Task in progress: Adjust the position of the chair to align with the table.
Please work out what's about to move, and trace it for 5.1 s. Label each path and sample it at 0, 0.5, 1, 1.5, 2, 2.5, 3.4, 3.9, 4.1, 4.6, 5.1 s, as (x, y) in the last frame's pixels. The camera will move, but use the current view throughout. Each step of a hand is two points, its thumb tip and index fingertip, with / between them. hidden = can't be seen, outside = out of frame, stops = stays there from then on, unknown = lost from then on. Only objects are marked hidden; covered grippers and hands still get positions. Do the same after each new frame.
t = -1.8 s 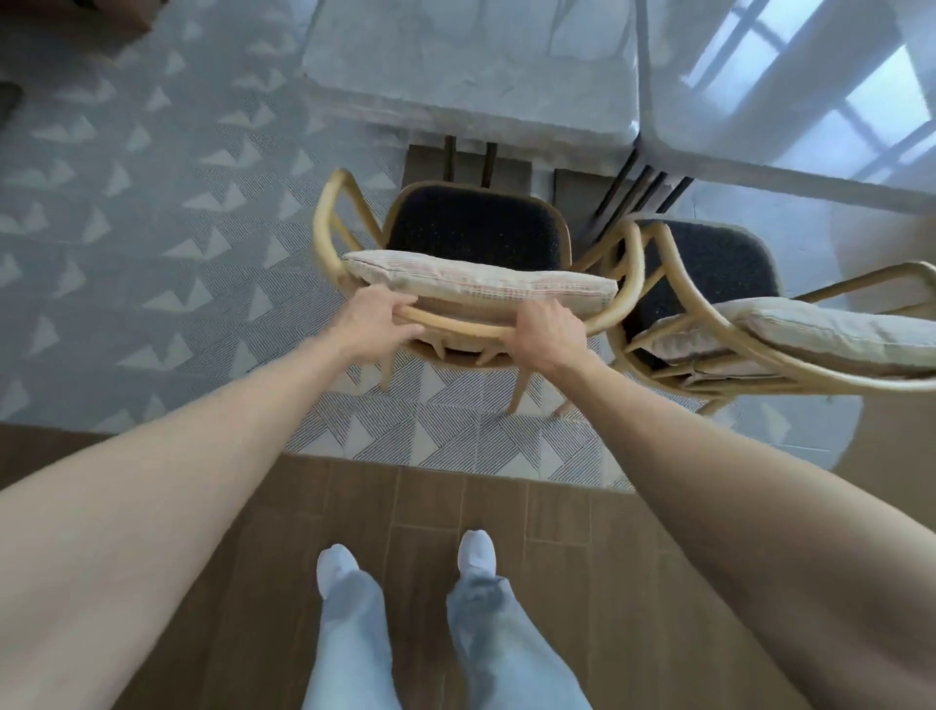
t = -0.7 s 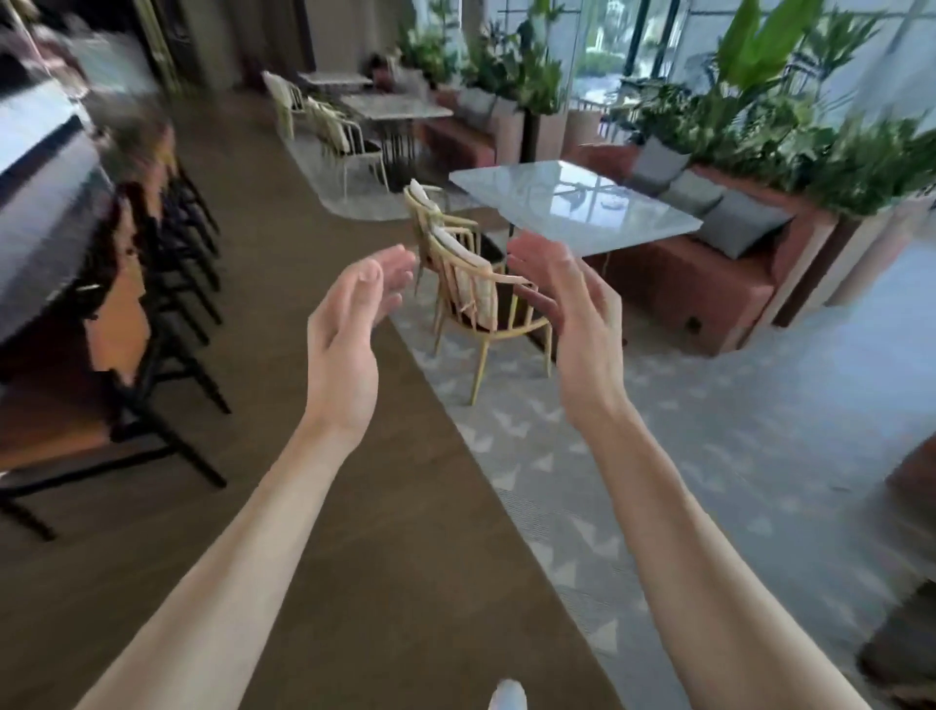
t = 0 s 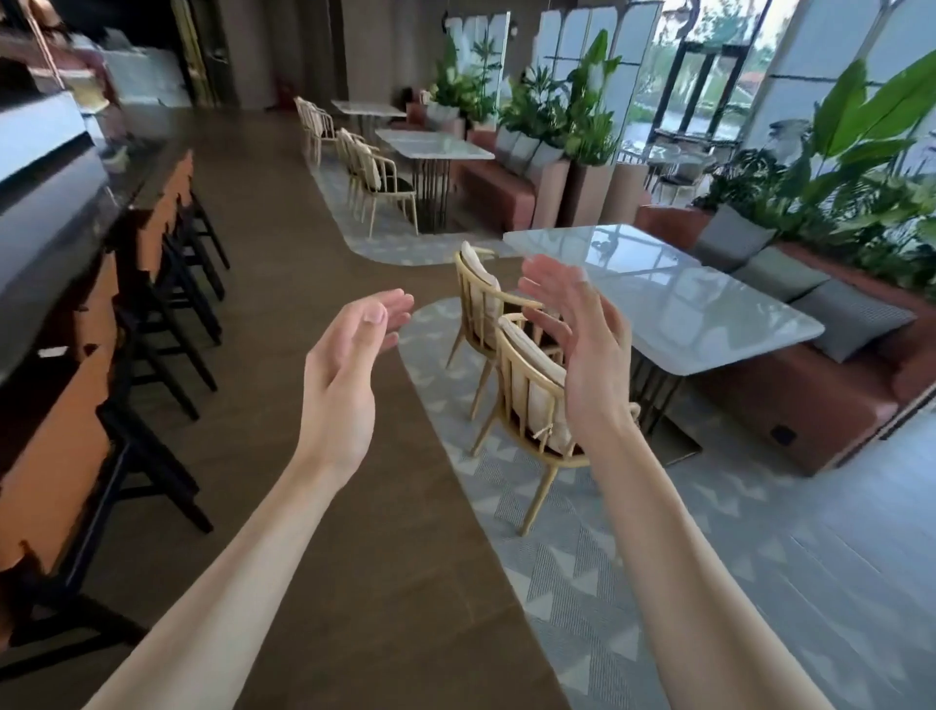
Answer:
wooden armchair with black seat and cushion: (544, 403) (544, 403) (544, 403) (556, 400) (555, 391) (566, 378) (563, 369) (555, 367) stops
left hand: (373, 306)/(407, 294) (458, 219)/(474, 228) (503, 262)/(504, 266) (494, 339)/(511, 335) (495, 328)/(505, 334) (512, 320)/(521, 324) (515, 327)/(521, 330) (520, 216)/(526, 224) (492, 186)/(503, 194) (464, 190)/(473, 198) (452, 252)/(459, 253)
right hand: (571, 273)/(531, 264) (560, 239)/(550, 241) (559, 290)/(556, 296) (519, 370)/(525, 372) (522, 368)/(520, 368) (531, 357)/(529, 353) (538, 356)/(538, 357) (534, 237)/(544, 243) (517, 193)/(529, 199) (477, 194)/(487, 198) (467, 266)/(473, 271)

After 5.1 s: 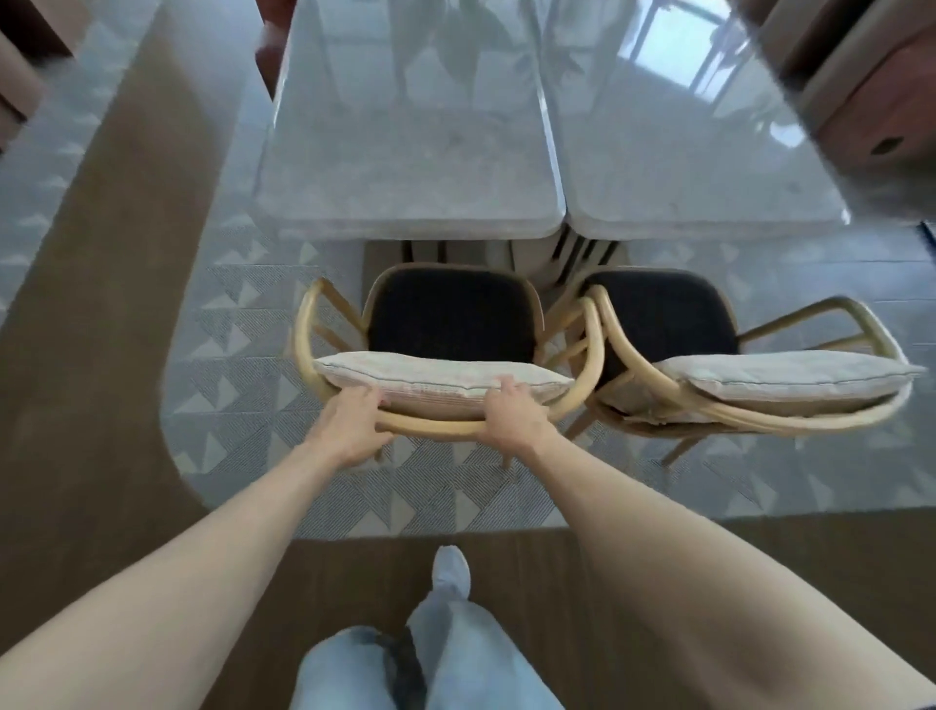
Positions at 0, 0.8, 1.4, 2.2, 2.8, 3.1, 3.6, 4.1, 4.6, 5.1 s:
left hand: (392, 433)/(386, 407) (392, 414)/(394, 411) (384, 423)/(389, 409) (383, 429)/(391, 410) (279, 193)/(314, 162) outside unknown
right hand: (489, 421)/(496, 409) (518, 423)/(508, 416) (511, 427)/(503, 423) (513, 427)/(503, 417) (468, 189)/(442, 171) (193, 145)/(204, 125) unknown

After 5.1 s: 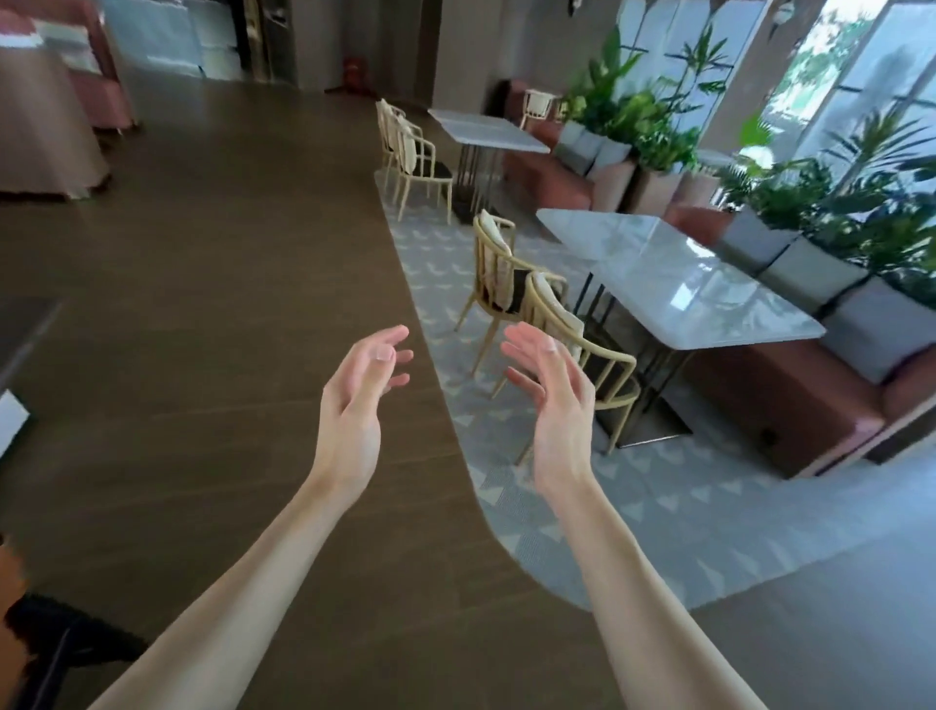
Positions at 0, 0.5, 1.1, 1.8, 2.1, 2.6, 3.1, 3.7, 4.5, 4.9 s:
wooden armchair with black seat and cushion: (588, 363) (588, 363) (588, 363) (565, 348) (564, 356) (566, 353) (560, 347) stops
left hand: (387, 348)/(410, 331) (466, 215)/(477, 217) (498, 180)/(506, 188) (532, 261)/(535, 265) (523, 278)/(533, 282) (524, 287)/(530, 290) (521, 286)/(522, 291) (542, 210)/(542, 219) (480, 142)/(489, 148) (480, 196)/(484, 198)
right hand: (540, 337)/(510, 327) (544, 228)/(531, 227) (531, 195)/(526, 194) (543, 295)/(545, 303) (539, 306)/(546, 312) (537, 309)/(542, 316) (528, 308)/(536, 317) (553, 221)/(559, 229) (507, 157)/(514, 164) (494, 209)/(496, 215)

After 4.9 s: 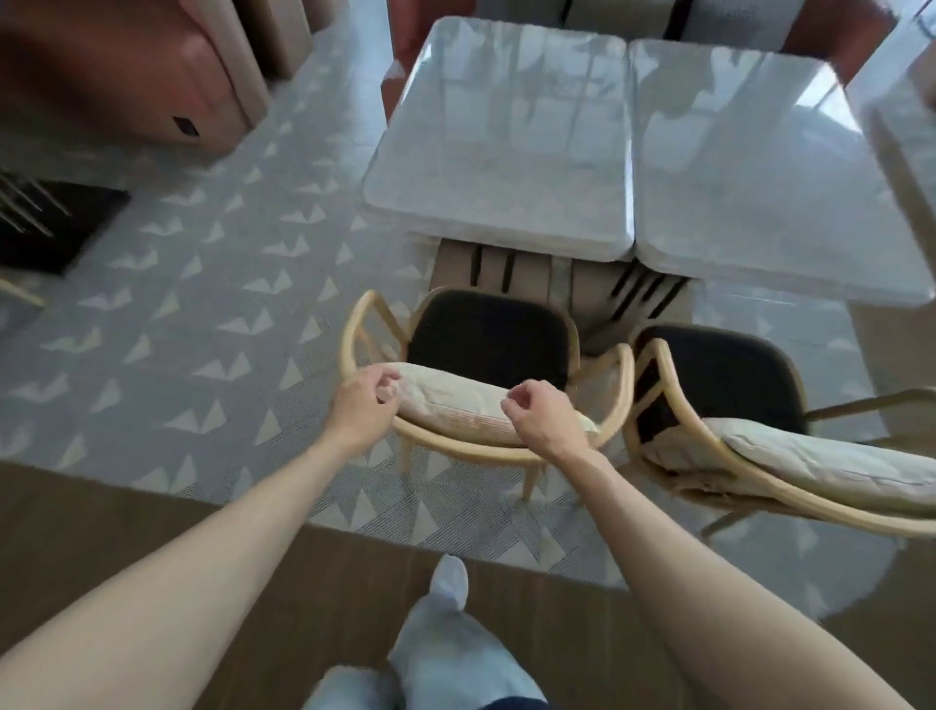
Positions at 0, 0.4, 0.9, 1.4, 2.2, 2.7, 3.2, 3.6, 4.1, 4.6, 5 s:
wooden armchair with black seat and cushion: (480, 384) (480, 385) (486, 382) (489, 379) (439, 317) stops
left hand: (394, 391)/(397, 376) (382, 423)/(392, 407) (401, 428)/(399, 413) (405, 422)/(405, 407) outside/(32, 215) outside unknown
right hand: (506, 397)/(509, 396) (488, 464)/(501, 454) (499, 460)/(517, 451) (505, 451)/(523, 441) (122, 190)/(105, 213) outside outside unknown

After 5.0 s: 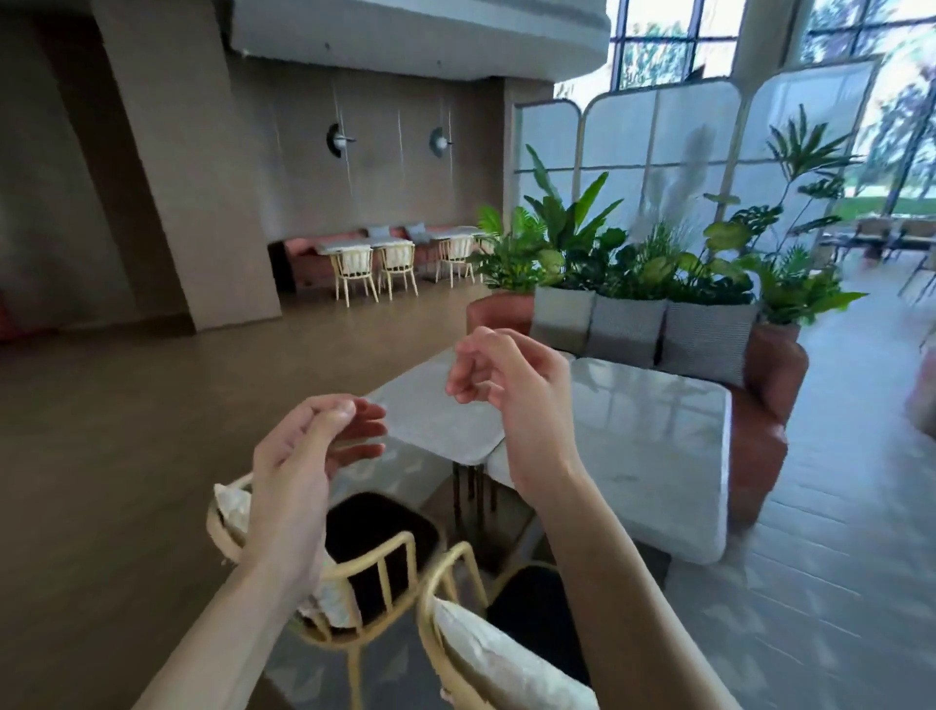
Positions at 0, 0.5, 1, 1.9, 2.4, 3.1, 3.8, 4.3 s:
wooden armchair with black seat and cushion: (519, 637) (519, 637) (548, 682) (559, 635) (558, 632) (544, 630) stops
left hand: (340, 408)/(373, 410) (463, 427)/(472, 433) (476, 648)/(464, 648) (477, 645)/(496, 635) (482, 652)/(499, 640) (361, 403)/(390, 402) (119, 370)/(150, 368) (222, 479)/(231, 477)
right hand: (470, 342)/(453, 362) (521, 412)/(504, 420) (506, 689)/(522, 705) (514, 691)/(530, 674) (522, 694)/(539, 678) (444, 396)/(440, 394) (193, 367)/(216, 370) (236, 493)/(243, 500)

